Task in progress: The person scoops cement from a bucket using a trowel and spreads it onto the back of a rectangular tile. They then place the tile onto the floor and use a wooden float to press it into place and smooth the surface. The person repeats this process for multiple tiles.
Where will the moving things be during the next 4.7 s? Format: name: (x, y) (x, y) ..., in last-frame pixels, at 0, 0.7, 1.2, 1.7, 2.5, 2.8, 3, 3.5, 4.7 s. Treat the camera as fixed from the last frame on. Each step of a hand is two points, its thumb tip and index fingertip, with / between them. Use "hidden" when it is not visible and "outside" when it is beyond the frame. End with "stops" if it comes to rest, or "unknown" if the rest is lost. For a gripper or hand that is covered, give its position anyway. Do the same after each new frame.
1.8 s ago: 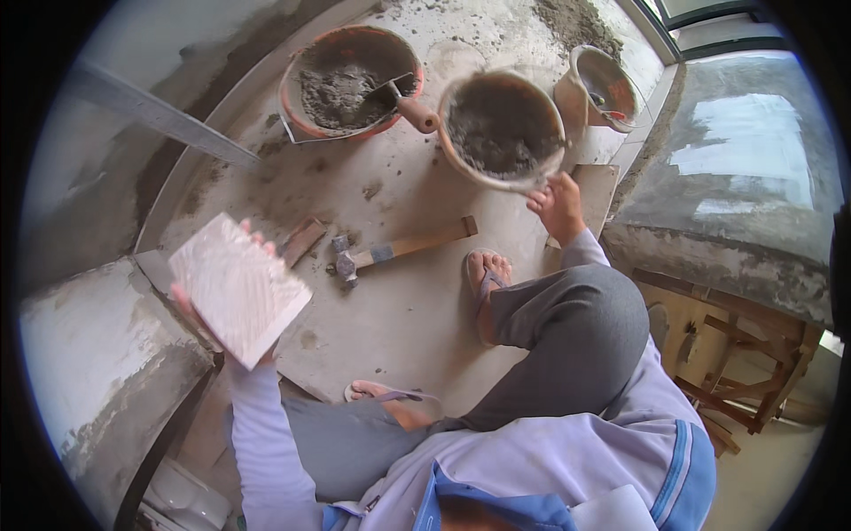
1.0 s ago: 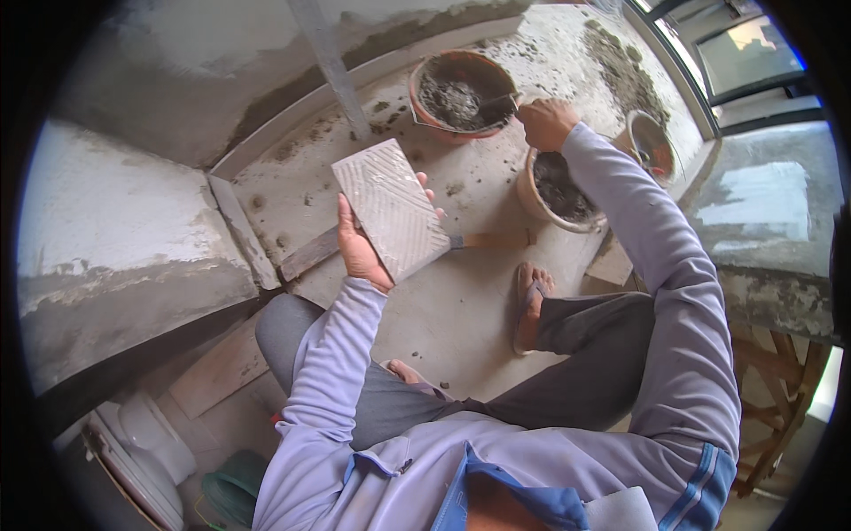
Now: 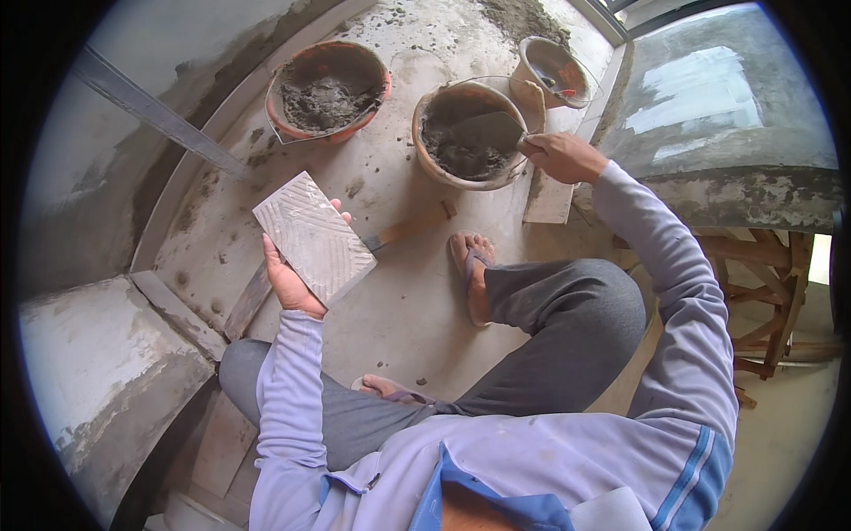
small rectangular tile: (314, 239) (322, 245) (334, 234) (337, 227) (416, 140) (440, 145) (428, 156) (379, 174) (319, 246)
wooden-handled trowel: (492, 131) (468, 153) (462, 156) (453, 147) (507, 115) (490, 150) (472, 154) (518, 151) (464, 138)
left hand: (264, 231)/(312, 198) (275, 237)/(321, 207) (290, 219)/(336, 198) (292, 210)/(335, 188) (369, 111)/(408, 105) (389, 106)/(431, 107) (370, 117)/(410, 112) (320, 146)/(364, 136) (262, 250)/(293, 219)
right hand: (528, 155)/(523, 142) (495, 165)/(482, 168) (496, 173)/(479, 175) (479, 174)/(463, 168) (537, 227)/(548, 183) (520, 229)/(533, 191) (503, 224)/(512, 188) (540, 220)/(551, 191) (486, 147)/(497, 152)

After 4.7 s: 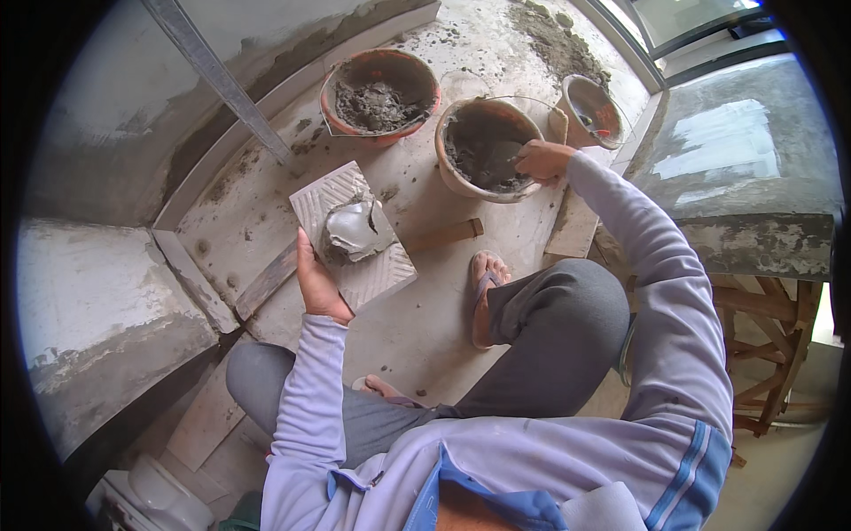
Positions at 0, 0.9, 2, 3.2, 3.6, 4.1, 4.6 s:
small rectangular tile: (352, 236) (389, 193) (461, 114) (412, 211) (401, 194) (384, 231) (386, 230)
wooden-handled trowel: (503, 162) (508, 155) (510, 156) (513, 152) (537, 120) (515, 158) (491, 162)
left hand: (297, 228)/(332, 206) (342, 175)/(375, 162) (422, 84)/(476, 76) (371, 180)/(419, 169) (346, 184)/(374, 177) (338, 210)/(378, 198) (340, 207)/(376, 196)
right hand: (522, 174)/(532, 181) (554, 200)/(535, 191) (543, 214)/(554, 198) (589, 201)/(575, 179) (582, 208)/(579, 173) (548, 159)/(549, 160) (529, 178)/(520, 182)

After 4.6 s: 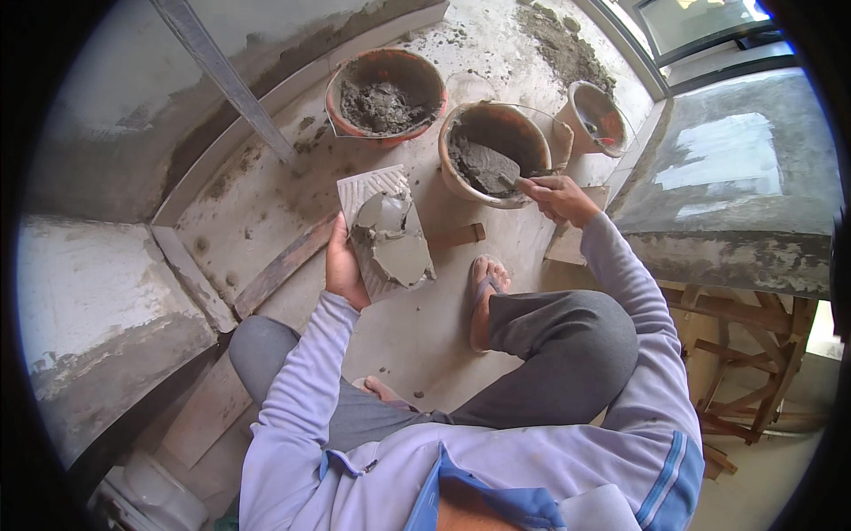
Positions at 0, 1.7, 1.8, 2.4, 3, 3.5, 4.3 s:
small rectangular tile: (386, 235) (417, 182) (418, 183) (417, 181) (385, 209) (338, 229) (257, 369)
wooden-handled trowel: (492, 167) (537, 169) (540, 165) (525, 178) (438, 167) (510, 165) hidden
left hand: (339, 212)/(376, 200) (366, 146)/(418, 137) (366, 147)/(415, 139) (353, 156)/(405, 138) (331, 179)/(383, 162) (292, 231)/(329, 197) (260, 397)/(247, 367)
right hand: (529, 185)/(520, 188) (585, 237)/(584, 215) (582, 236)/(583, 215) (570, 230)/(571, 213) (548, 199)/(548, 224) (532, 183)/(534, 176) (322, 345)/(326, 341)

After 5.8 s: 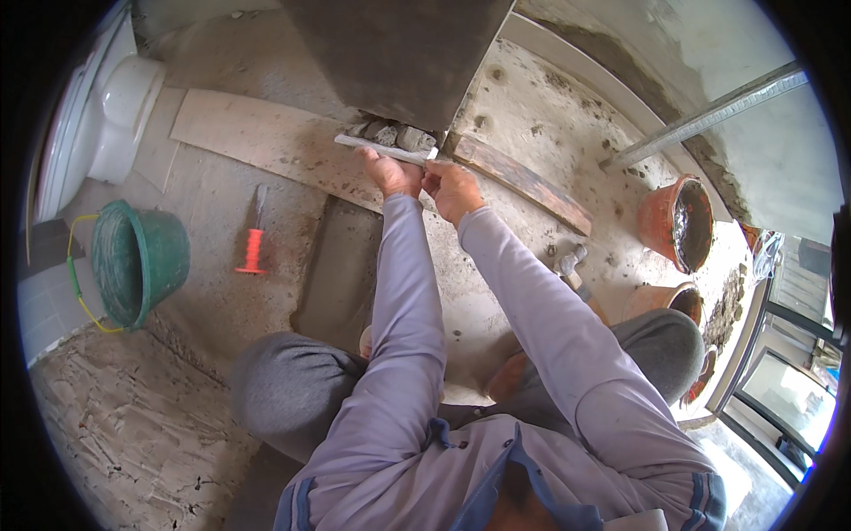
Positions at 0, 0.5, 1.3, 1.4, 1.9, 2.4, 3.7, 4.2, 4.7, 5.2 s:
small rectangular tile: (387, 143) (386, 139) (391, 133) (391, 132) (390, 131) (393, 128) (399, 130) (402, 129) (392, 130) (385, 129)
wooden float plank: (524, 181) (524, 181) (524, 181) (524, 181) (524, 181) (504, 169) (475, 203) (473, 184) (485, 184) (495, 201)
left hand: (359, 146)/(383, 126) (364, 135)/(379, 124) (382, 122)/(367, 128) (384, 120)/(367, 126) (393, 125)/(375, 126) (420, 135)/(350, 123) (388, 123)/(357, 119) (387, 126)/(355, 120) (396, 131)/(348, 116) (394, 132)/(347, 120)
right hand: (429, 161)/(431, 161) (433, 155)/(434, 157) (432, 148)/(445, 153) (433, 148)/(448, 151) (456, 154)/(471, 156) (507, 168)/(511, 158) (472, 227)/(457, 183) (474, 209)/(461, 167) (484, 203)/(471, 164) (490, 208)/(475, 174)

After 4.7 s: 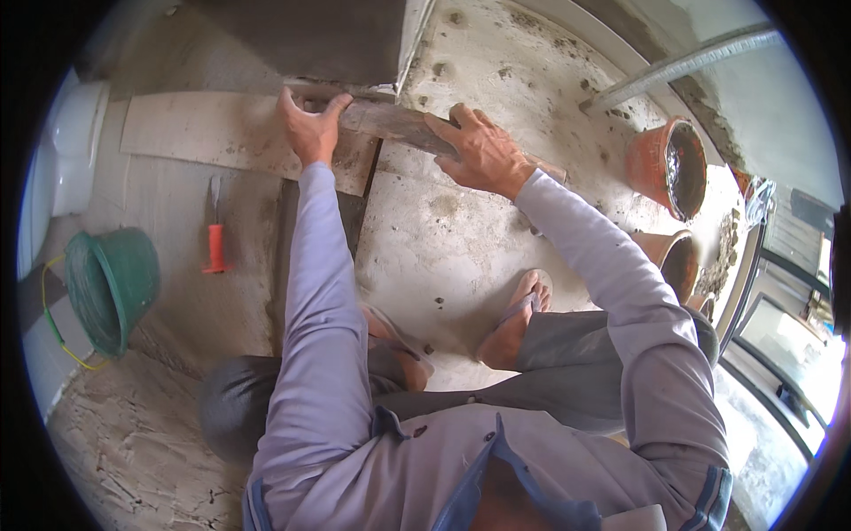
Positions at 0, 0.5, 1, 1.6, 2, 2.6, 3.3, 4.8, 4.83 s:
wooden float plank: (449, 137) (463, 154) (465, 168) (450, 147) (465, 156) (480, 155) (464, 154) (476, 159) (481, 150)
right hand: (450, 158)/(431, 116) (457, 162)/(436, 127) (462, 187)/(430, 152) (459, 165)/(439, 122) (459, 167)/(439, 127) (462, 164)/(442, 128) (455, 169)/(436, 126) (468, 165)/(448, 127) (469, 163)/(449, 125)

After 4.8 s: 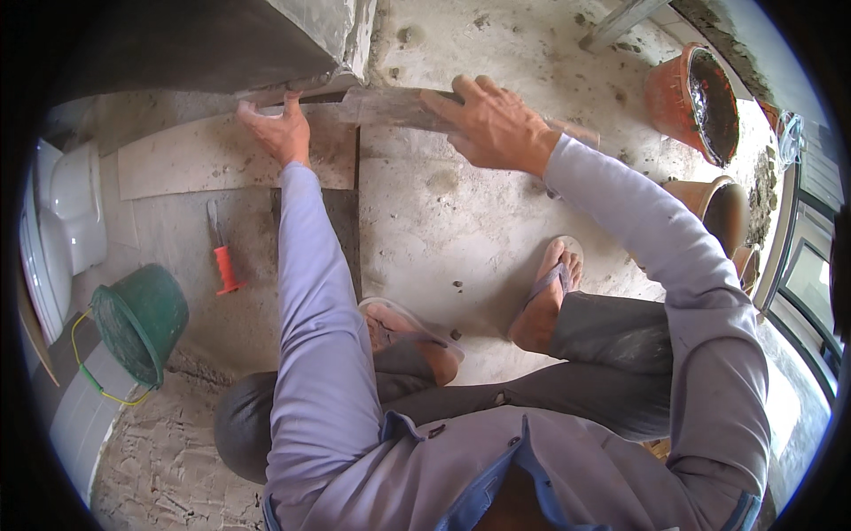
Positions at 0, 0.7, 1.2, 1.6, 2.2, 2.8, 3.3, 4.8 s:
small rectangular tile: (306, 90) (309, 86) (311, 85) (313, 86) (313, 82) (319, 81) (324, 80) (342, 85)
wooden float plank: (469, 114) (464, 112) (447, 125) (460, 154) (460, 154) (460, 154) (461, 153) (370, 153)
left hand: (302, 83)/(251, 100) (307, 81)/(255, 99) (308, 81)/(260, 98) (310, 82)/(262, 98) (311, 82)/(264, 100) (315, 76)/(267, 93) (314, 84)/(263, 91) (352, 87)/(285, 96)
right hand: (462, 130)/(430, 93) (463, 131)/(429, 91) (469, 148)/(437, 105) (432, 188)/(402, 161) (339, 172)/(338, 168) (367, 177)/(362, 161) (487, 178)/(432, 145) (388, 179)/(339, 123)

